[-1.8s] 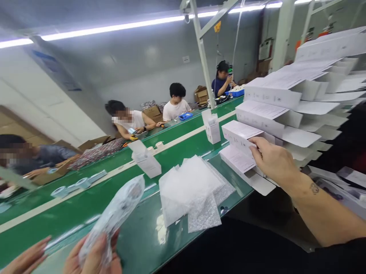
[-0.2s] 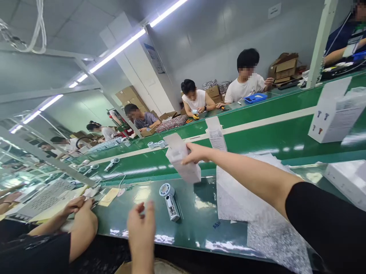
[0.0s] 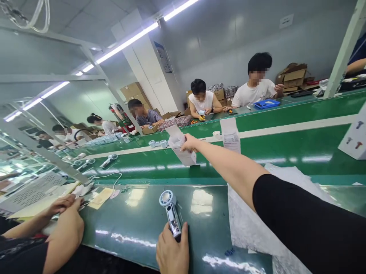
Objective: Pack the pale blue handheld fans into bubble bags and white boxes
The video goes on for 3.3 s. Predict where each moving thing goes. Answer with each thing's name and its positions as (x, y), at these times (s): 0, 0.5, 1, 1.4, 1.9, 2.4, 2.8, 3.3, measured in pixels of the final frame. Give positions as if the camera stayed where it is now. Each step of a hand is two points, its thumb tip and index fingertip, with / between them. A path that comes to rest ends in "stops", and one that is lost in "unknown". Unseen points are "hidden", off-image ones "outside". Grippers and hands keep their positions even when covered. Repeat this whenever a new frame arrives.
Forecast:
white box: (182, 147) (180, 148) (191, 145) stops
pale blue handheld fan: (171, 213) (222, 197) (349, 158) outside outside outside outside outside
bubble bag: hidden hidden (268, 206) (281, 207) (284, 205) (298, 197) (310, 213) (301, 200)
right hand: (181, 152)/(182, 140) (180, 158)/(185, 156) (364, 156)/(351, 159) outside outside/(330, 248) outside/(346, 249) outside/(342, 242) outside/(365, 249)

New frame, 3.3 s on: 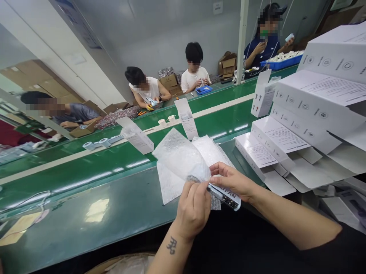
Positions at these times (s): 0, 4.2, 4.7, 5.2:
pale blue handheld fan: (213, 189) outside outside (69, 194)
bubble bag: (181, 158) outside (22, 205) (81, 189)
white box: hidden (95, 189) (113, 204) (113, 207)
right hand: (209, 178)/(209, 170) (115, 171)/(121, 170) (110, 186)/(112, 182) (110, 192)/(101, 180)

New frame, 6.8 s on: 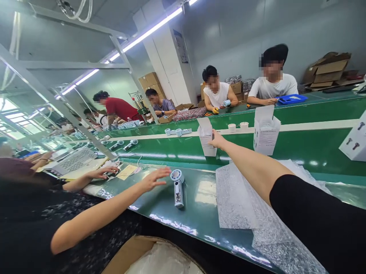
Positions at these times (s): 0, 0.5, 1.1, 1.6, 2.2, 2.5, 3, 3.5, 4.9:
white box: (210, 150) (220, 141) stops
pale blue handheld fan: (178, 187) (178, 187) (178, 187) (178, 187) (193, 204) (182, 194) (217, 217) (238, 244) outside
bubble bag: hidden hidden outside (231, 210) (236, 196) (233, 195) (219, 218) (209, 205) (218, 245)

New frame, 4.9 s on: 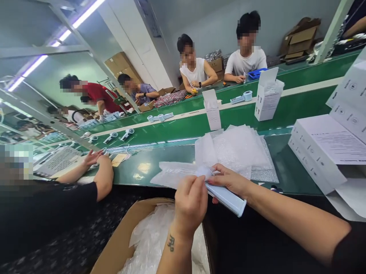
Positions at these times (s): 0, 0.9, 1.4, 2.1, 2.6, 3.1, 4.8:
pale blue handheld fan: (220, 192) (240, 240) (281, 201) (152, 160) (148, 147) (178, 156) hidden
bubble bag: (178, 176) (242, 240) (281, 204) (148, 162) (143, 147) (178, 156) hidden
white box: hidden hidden hidden (261, 125) (179, 164) (182, 167) (176, 125)
right hand: (208, 180)/(211, 172) outside (270, 214)/(264, 209) (266, 148)/(250, 146) (182, 160)/(177, 153) (181, 167)/(176, 158) (202, 204)/(196, 196)

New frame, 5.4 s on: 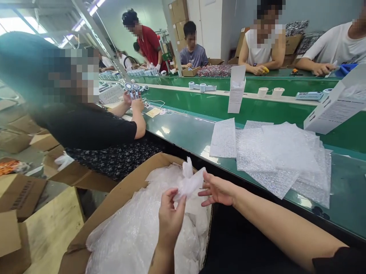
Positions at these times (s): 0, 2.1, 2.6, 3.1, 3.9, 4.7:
bunch of bubble bags: (189, 183) (215, 200) (193, 192) (196, 195) (200, 197) (186, 191)
right hand: (198, 177)/(197, 178) (217, 185)/(215, 194) (188, 202)/(182, 190) (208, 188)/(196, 191) (200, 190)/(204, 194) (205, 165)/(204, 169)

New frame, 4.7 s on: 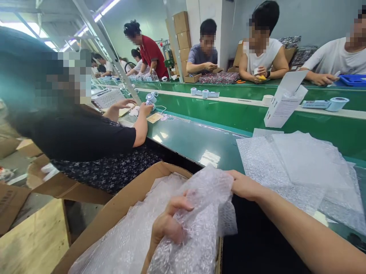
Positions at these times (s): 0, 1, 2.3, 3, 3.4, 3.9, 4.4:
bunch of bubble bags: (200, 217) (231, 215) (241, 228) (240, 248) (238, 239) (234, 234) (238, 228)
left hand: (178, 237)/(175, 242) (183, 184)/(181, 183) (212, 184)/(213, 187) (216, 202)/(210, 207) (207, 225)/(204, 223) (218, 201)/(213, 201) (184, 178)/(185, 180)
right hand: (218, 180)/(217, 185) (241, 214)/(241, 208) (234, 197)/(249, 204) (238, 221)/(253, 222) (239, 201)/(254, 211) (233, 213)/(239, 218) (245, 217)/(230, 189)

